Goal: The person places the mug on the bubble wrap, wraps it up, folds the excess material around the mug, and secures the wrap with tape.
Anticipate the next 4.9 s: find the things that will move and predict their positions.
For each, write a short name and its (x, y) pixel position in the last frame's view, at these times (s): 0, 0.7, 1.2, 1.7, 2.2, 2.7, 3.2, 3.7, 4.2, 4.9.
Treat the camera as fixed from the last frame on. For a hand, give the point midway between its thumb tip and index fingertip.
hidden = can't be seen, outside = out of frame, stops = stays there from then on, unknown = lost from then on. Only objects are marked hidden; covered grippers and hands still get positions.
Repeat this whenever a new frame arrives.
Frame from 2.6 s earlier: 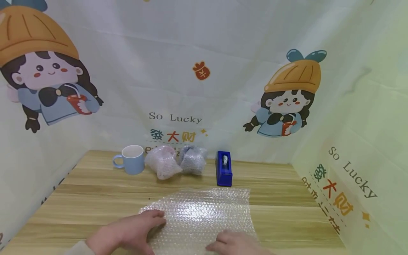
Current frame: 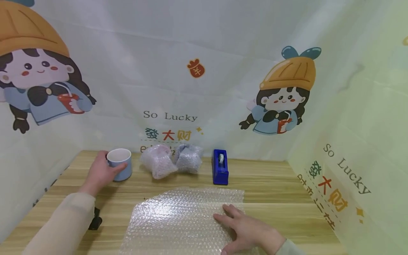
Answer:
light blue mug: (119, 164) (148, 163) (191, 200) (193, 206) stops
left hand: (120, 156) (147, 155) (188, 191) (190, 196) stops

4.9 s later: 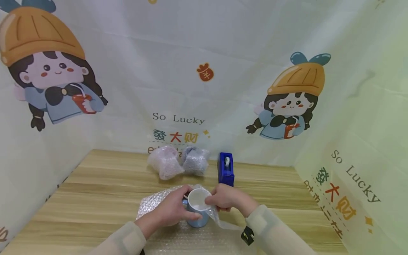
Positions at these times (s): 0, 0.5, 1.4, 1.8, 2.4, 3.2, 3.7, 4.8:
left hand: (195, 200) (188, 191) (161, 187) (185, 192) (190, 198) (197, 204) stops

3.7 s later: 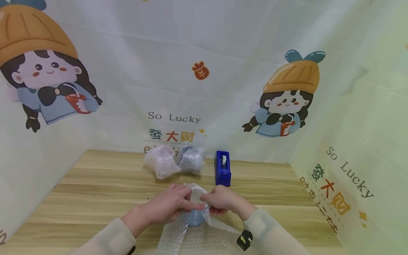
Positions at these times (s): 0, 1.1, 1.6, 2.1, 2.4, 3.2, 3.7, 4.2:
bubble wrap sheet: (195, 227) (196, 228) (196, 228) (189, 224) (185, 219) stops
left hand: (193, 204) (193, 204) (193, 204) (193, 205) (186, 206) (188, 199) (186, 202) (186, 203)

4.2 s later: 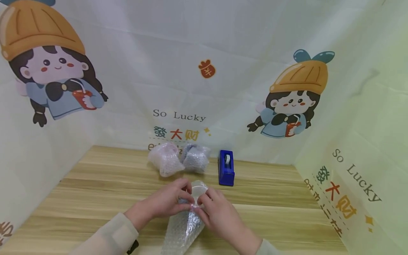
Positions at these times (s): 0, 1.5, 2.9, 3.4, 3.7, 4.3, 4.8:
bubble wrap sheet: (187, 218) (189, 214) (195, 209) (196, 206) (194, 206) stops
left hand: (190, 201) (172, 247) (186, 196) (190, 186) (189, 187) (190, 195) (192, 175)

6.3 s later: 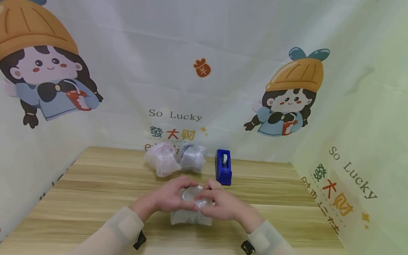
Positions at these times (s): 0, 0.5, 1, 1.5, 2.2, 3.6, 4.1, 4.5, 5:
strip of clear tape: hidden hidden hidden hidden hidden hidden (225, 166) (225, 168) (227, 177)
left hand: (195, 191) (195, 192) (189, 202) stops
right hand: (194, 198) (195, 200) (195, 199) (211, 176) (228, 161) (219, 162) (217, 167) (218, 173) (221, 178)

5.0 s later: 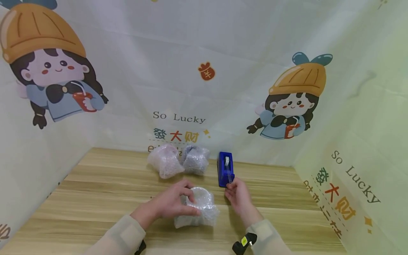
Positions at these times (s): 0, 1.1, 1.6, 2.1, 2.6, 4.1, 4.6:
strip of clear tape: (229, 178) hidden (229, 176) (228, 180) (228, 180) (224, 182) (205, 188)

